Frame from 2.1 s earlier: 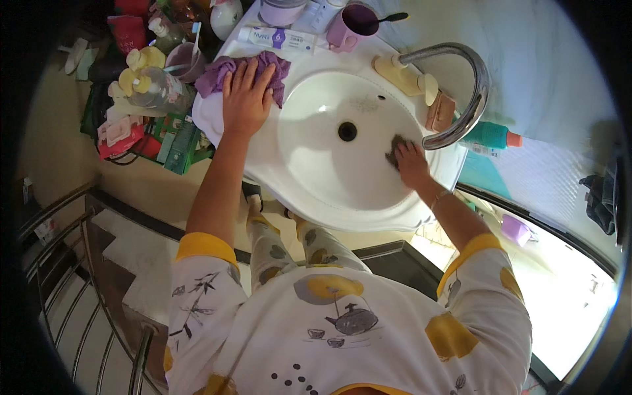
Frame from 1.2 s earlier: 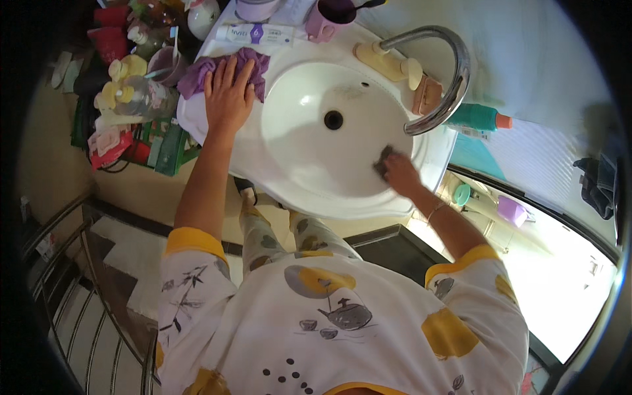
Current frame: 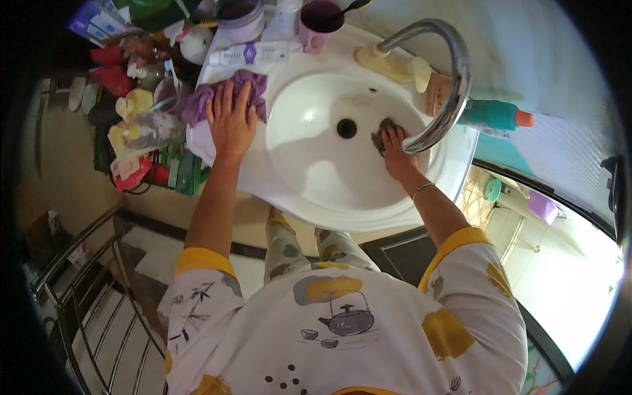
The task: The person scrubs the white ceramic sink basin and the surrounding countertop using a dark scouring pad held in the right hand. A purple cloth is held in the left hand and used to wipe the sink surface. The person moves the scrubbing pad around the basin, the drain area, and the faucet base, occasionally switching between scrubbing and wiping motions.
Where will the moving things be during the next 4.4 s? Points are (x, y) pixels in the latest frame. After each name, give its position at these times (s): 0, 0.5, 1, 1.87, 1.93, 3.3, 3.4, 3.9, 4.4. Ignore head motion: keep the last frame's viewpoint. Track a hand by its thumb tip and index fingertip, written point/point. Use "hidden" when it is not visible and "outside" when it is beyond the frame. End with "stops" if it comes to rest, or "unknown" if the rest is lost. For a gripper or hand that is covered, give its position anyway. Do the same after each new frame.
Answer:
dark gray scouring pad: (384, 135) (380, 133) (370, 132) (364, 109) (339, 99) (281, 146) (300, 171) (286, 157) (278, 126)
right hand: (374, 156)/(376, 137) (371, 148)/(379, 128) (354, 148)/(364, 127) (343, 105)/(367, 107) (320, 100)/(345, 97) (273, 164)/(287, 139) (295, 191)/(302, 164) (280, 178)/(291, 150) (266, 144)/(287, 121)

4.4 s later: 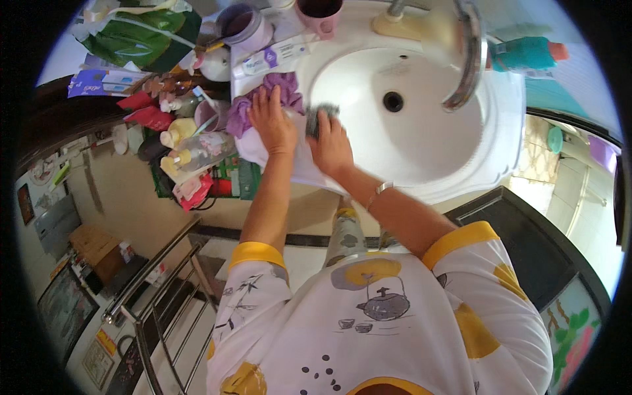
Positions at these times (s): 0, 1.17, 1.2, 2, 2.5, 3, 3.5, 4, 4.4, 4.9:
dark gray scouring pad: (320, 118) (354, 124) (383, 125) (331, 103) (363, 124) (352, 162) (313, 162) (272, 130) (297, 149) (283, 154)
purple cloth: (265, 101) (264, 102) (264, 101) (266, 101) (263, 103) (264, 102) (269, 96) (266, 83) (254, 85) (263, 100)
left hand: (281, 108)/(276, 87) (281, 109)/(275, 87) (280, 110)/(274, 87) (284, 109)/(278, 86) (285, 110)/(279, 86) (287, 109)/(280, 87) (265, 99)/(273, 82) (256, 91)/(257, 74) (246, 93)/(242, 77) (249, 108)/(254, 91)
right hand: (313, 139)/(327, 112) (356, 143)/(351, 126) (378, 136)/(373, 118) (329, 125)/(335, 104) (367, 114)/(353, 115) (362, 182)/(352, 159) (324, 176)/(309, 158) (288, 144)/(278, 130) (311, 164)/(299, 149) (289, 174)/(278, 159)

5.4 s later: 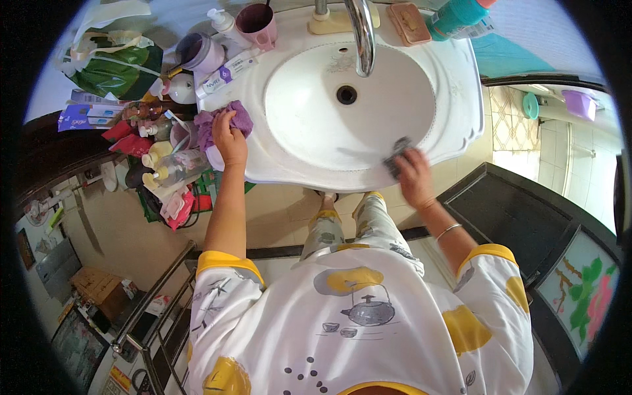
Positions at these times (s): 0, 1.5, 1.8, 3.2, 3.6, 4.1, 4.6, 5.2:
dark gray scouring pad: (399, 158) (417, 115) (384, 140) (303, 84) (405, 113) (402, 91) (371, 87) (371, 93)
purple cloth: (223, 122) (237, 131) stops
left hand: (232, 128)/(234, 113) (265, 135)/(247, 117) (267, 135)/(247, 117) (270, 136)/(256, 117) (264, 132)/(252, 114) (265, 128)/(253, 112) (265, 133)/(253, 114) (267, 136)/(254, 116)
right hand: (395, 178)/(389, 162) (421, 129)/(414, 118) (392, 147)/(387, 139) (299, 76)/(312, 73) (409, 125)/(399, 114) (410, 104)/(397, 92) (381, 103)/(369, 90) (367, 111)/(367, 92)

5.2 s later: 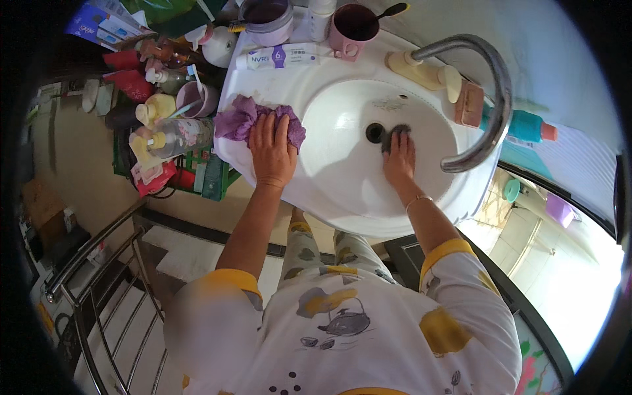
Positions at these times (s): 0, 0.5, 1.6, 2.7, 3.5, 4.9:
dark gray scouring pad: (395, 136) (380, 153) (426, 163) (429, 173) (319, 144) (311, 159)
small yellowish soap piece: hidden hidden (403, 157) (463, 106) hidden hidden
left hand: (289, 141)/(286, 116) (286, 140)/(285, 114) (405, 153)/(401, 140) (359, 135)/(357, 120) (284, 129)/(269, 104) (285, 125)/(268, 102)
right hand: (384, 151)/(392, 134) (378, 150)/(377, 140) (424, 172)/(424, 146) (424, 185)/(430, 163) (325, 165)/(327, 144) (316, 181)/(319, 161)

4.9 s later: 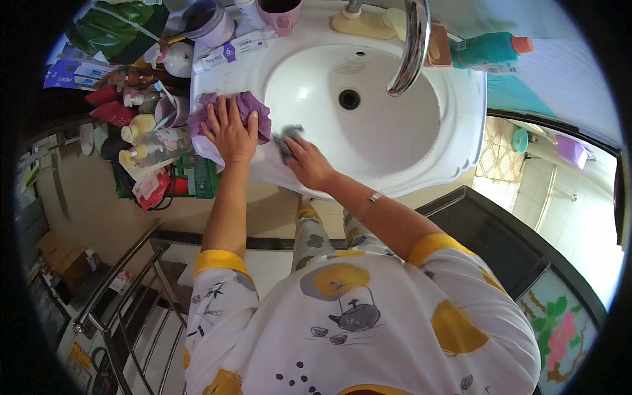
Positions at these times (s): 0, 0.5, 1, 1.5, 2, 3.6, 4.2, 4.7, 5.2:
dark gray scouring pad: (288, 140) (290, 85) (309, 75) (297, 117) (283, 121) (259, 96) (247, 92) (263, 142) (270, 145)
purple cloth: (230, 115) (233, 114) (233, 115) (230, 118) (227, 121) (222, 132) (222, 139) (216, 148) (210, 144)
left hand: (254, 114)/(233, 97) (253, 119)/(231, 102) (256, 119)/(235, 102) (253, 118)/(232, 102) (248, 122)/(228, 107) (237, 143)/(228, 129) (236, 148)/(228, 135) (226, 154)/(212, 143) (219, 155)/(210, 141)
right hand: (298, 160)/(297, 141) (276, 97)/(288, 82) (305, 66)/(324, 68) (297, 129)/(299, 109) (281, 142)/(283, 117) (264, 109)/(258, 91) (258, 112)/(243, 97) (274, 158)/(258, 143) (282, 153)/(266, 138)

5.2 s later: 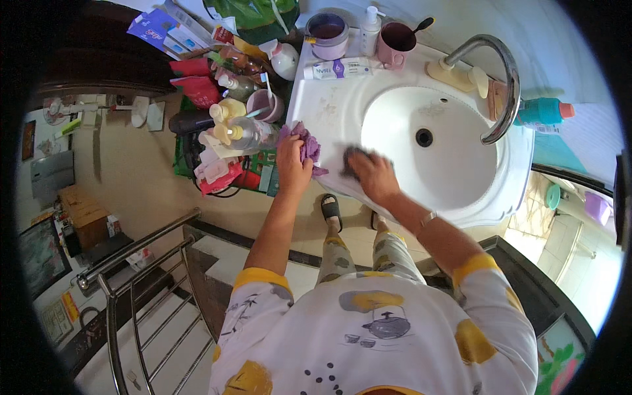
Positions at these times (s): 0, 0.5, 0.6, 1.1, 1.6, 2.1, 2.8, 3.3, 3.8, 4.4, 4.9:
dark gray scouring pad: (355, 162) (364, 164) (355, 128) (358, 167) (351, 122) (364, 180) (389, 195) (367, 171) (351, 171) (357, 181) (338, 176)
purple cloth: (301, 145) (305, 142) (306, 140) (304, 141) (303, 143) (305, 141) (305, 140) (306, 139) (297, 156) (301, 141) (304, 126)
left hand: (305, 158)/(301, 142) (311, 156)/(306, 141) (311, 156)/(307, 141) (311, 154)/(306, 139) (311, 158)/(305, 141) (309, 154)/(304, 137) (310, 152)/(305, 136) (310, 151)/(307, 135) (294, 165)/(290, 148) (299, 151)/(292, 135) (307, 141)/(309, 126)
right hand: (364, 172)/(353, 155) (367, 178)/(356, 159) (359, 155)/(350, 136) (365, 178)/(354, 160) (353, 130)/(350, 115) (370, 189)/(360, 174) (385, 209)/(376, 188) (367, 181)/(361, 160) (346, 184)/(335, 165) (354, 192)/(345, 173) (333, 192)/(323, 172)

